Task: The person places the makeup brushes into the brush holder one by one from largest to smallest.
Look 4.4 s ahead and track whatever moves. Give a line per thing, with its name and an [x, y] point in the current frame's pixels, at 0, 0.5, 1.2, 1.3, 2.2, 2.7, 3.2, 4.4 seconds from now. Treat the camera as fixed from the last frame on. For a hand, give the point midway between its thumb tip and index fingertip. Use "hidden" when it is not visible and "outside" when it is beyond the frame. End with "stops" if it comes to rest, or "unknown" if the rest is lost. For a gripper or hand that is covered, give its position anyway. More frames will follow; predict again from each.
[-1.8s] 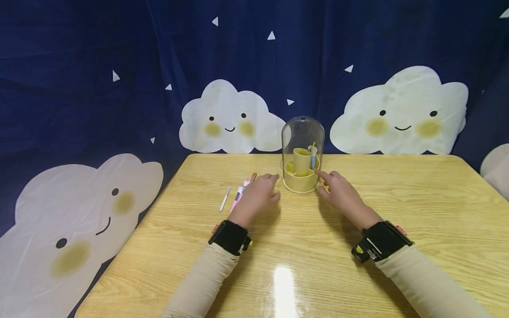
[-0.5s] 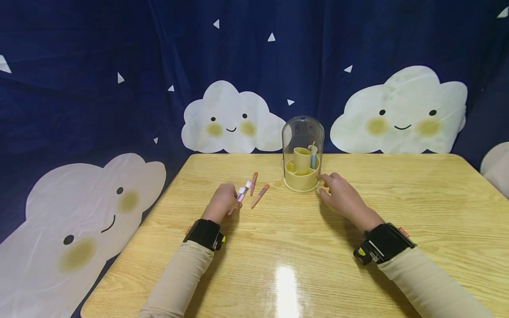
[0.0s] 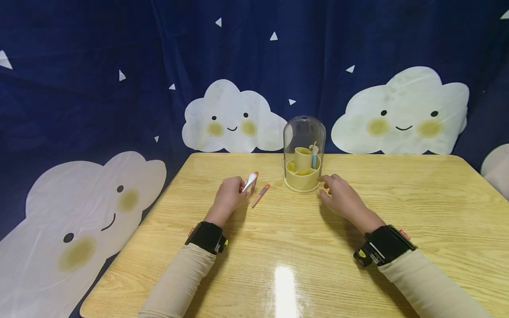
large pink makeup brush: [246, 187] [271, 177] [309, 176] [309, 176] [319, 177] [331, 170] [329, 172] [330, 176]
left hand: [248, 191] [274, 181] [305, 186] [305, 186] [310, 192] [295, 182] [295, 185] [303, 187]
right hand: [322, 185] [318, 183] [306, 179] [307, 180] [321, 174] [332, 167] [330, 170] [330, 174]

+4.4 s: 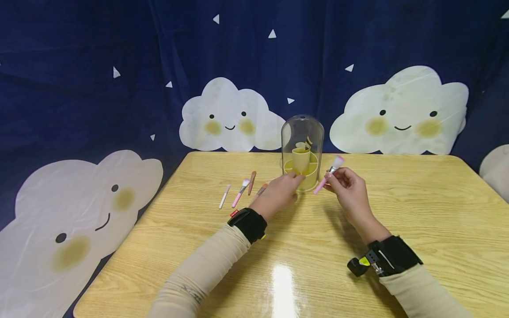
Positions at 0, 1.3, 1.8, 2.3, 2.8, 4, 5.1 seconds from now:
large pink makeup brush: [328, 176] [317, 156] [315, 159] [315, 163] stops
right hand: [328, 174] [320, 154] [317, 159] [317, 164] [316, 168] [316, 169] [312, 184]

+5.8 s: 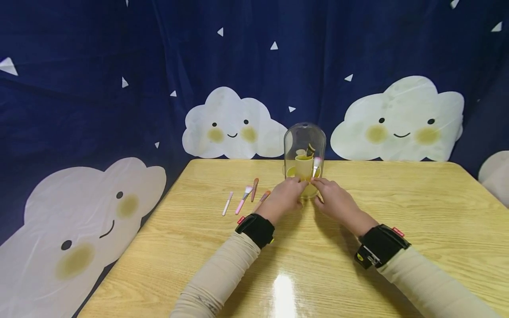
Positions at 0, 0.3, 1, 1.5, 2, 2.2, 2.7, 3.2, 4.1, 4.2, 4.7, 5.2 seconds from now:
medium pink makeup brush: [243, 201] [243, 201] [243, 201] [243, 201] [244, 199] [244, 199] [246, 194] [265, 176] [307, 174] [309, 175] [311, 181] [314, 183]
left hand: [305, 194] [302, 194] [278, 197] [244, 202] [242, 205] [240, 205] [244, 202] [264, 187] [304, 187] [306, 188] [308, 192] [308, 195]
right hand: [316, 189] [317, 189] [316, 187] [316, 187] [316, 188] [316, 188] [316, 188] [316, 187] [311, 180] [310, 181] [310, 185] [314, 187]

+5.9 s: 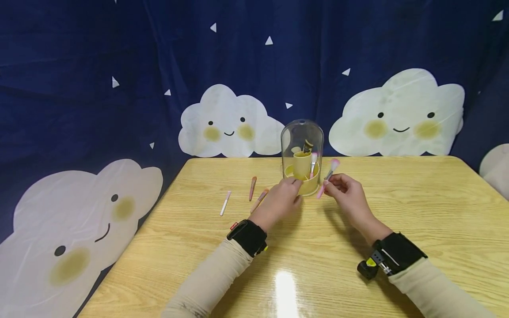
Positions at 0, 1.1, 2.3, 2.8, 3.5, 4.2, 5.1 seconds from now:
medium pink makeup brush: [328, 178] [330, 167] [321, 151] [316, 157] [315, 161] [314, 166] [313, 170]
right hand: [327, 181] [329, 170] [322, 154] [319, 160] [318, 163] [318, 167] [318, 171]

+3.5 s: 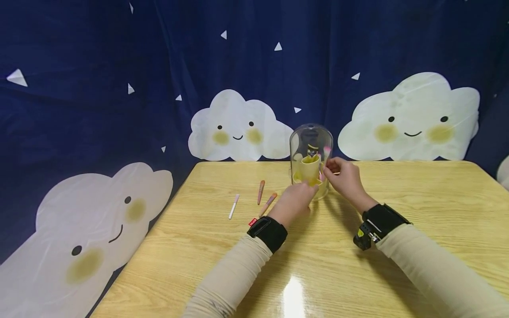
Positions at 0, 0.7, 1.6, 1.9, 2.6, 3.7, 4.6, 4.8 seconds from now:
right hand: [327, 167] [327, 171] [327, 175] [326, 175] [327, 180] [323, 194] stops

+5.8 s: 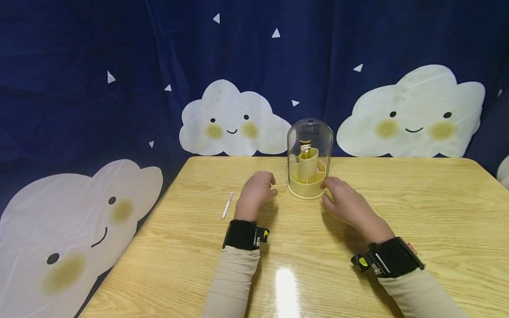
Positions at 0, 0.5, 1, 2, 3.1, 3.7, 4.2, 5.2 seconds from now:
orange-tipped makeup brush: [264, 202] [265, 198] [265, 199] [291, 179] [322, 176] [340, 171] stops
left hand: [278, 189] [265, 201] [261, 200] [290, 186] [320, 185] [303, 187] [306, 191] [310, 197]
right hand: [325, 192] [325, 193] [324, 194] [319, 185] [325, 175] [342, 167] [340, 169] [339, 170]

